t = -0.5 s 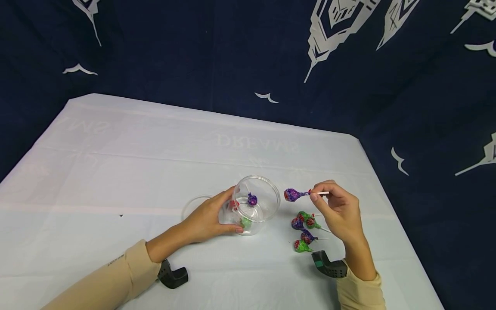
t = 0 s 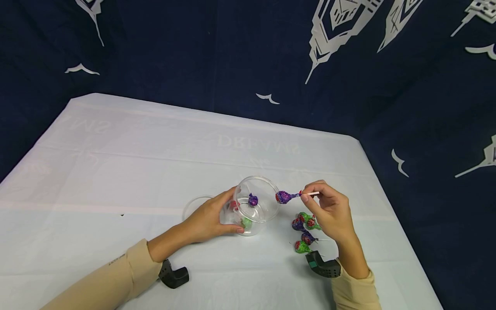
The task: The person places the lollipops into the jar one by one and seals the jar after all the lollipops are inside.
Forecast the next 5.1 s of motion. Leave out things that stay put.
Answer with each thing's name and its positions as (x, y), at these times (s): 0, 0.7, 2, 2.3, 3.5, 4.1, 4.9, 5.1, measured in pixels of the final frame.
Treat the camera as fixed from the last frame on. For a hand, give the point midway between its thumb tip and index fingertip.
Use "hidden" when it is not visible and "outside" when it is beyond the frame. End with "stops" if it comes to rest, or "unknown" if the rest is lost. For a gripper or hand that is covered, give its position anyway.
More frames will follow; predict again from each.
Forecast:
purple-wrapped lollipop: (284, 197) (276, 200) (245, 208) stops
right hand: (307, 195) (298, 198) (310, 201) (314, 202) (320, 207) (318, 214) stops

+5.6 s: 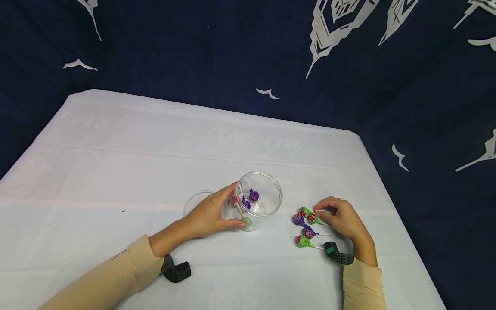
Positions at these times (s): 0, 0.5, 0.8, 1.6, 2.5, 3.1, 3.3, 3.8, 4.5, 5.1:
green-wrapped lollipop: (305, 211) (303, 208) (304, 206) (303, 198) (301, 195) (300, 195) (300, 194) (301, 192) (284, 196) (263, 209)
right hand: (321, 213) (320, 212) (321, 210) (322, 203) (321, 199) (321, 199) (322, 198) (323, 194) (308, 195) (309, 194)

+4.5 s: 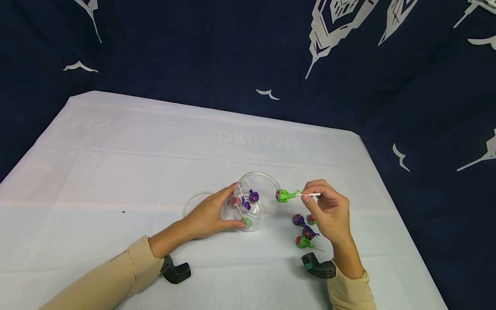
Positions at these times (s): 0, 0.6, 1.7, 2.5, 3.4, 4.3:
green-wrapped lollipop: (284, 196) (262, 209) stops
right hand: (307, 195) (308, 194) (327, 200) (339, 210) (327, 214) (329, 223)

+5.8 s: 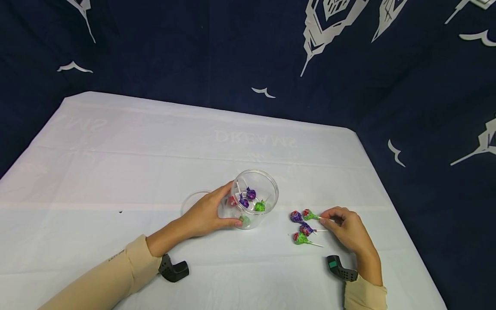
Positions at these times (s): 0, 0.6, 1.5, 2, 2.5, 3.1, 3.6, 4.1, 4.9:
green-wrapped lollipop: (309, 214) (308, 208) (304, 203) (303, 203) (302, 204) (302, 199) (293, 192) (278, 193) (245, 215)
right hand: (326, 219) (325, 214) (323, 209) (323, 208) (323, 208) (324, 202) (315, 193) (299, 192) (297, 191)

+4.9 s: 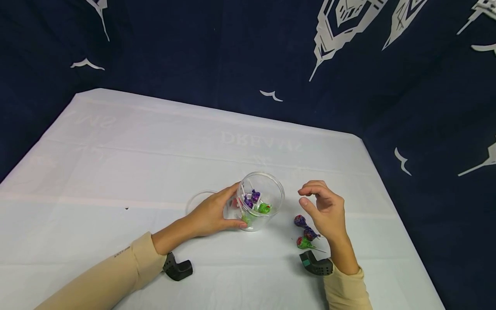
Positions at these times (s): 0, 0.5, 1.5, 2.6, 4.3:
right hand: (304, 195) (315, 196) (320, 209) (325, 231) (325, 239)

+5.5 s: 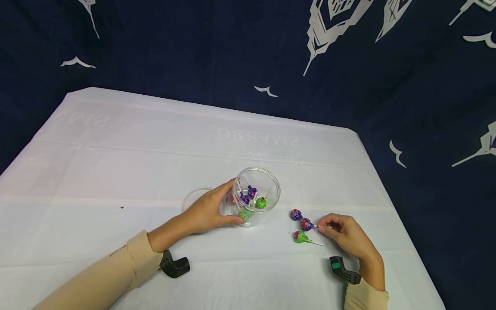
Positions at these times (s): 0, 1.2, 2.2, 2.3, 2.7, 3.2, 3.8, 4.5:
purple-wrapped lollipop: (307, 225) (301, 212) (303, 200) (304, 198) (301, 193) (292, 192) (273, 194) (259, 207)
right hand: (323, 228) (321, 218) (324, 204) (324, 203) (322, 196) (312, 191) (293, 191) (295, 191)

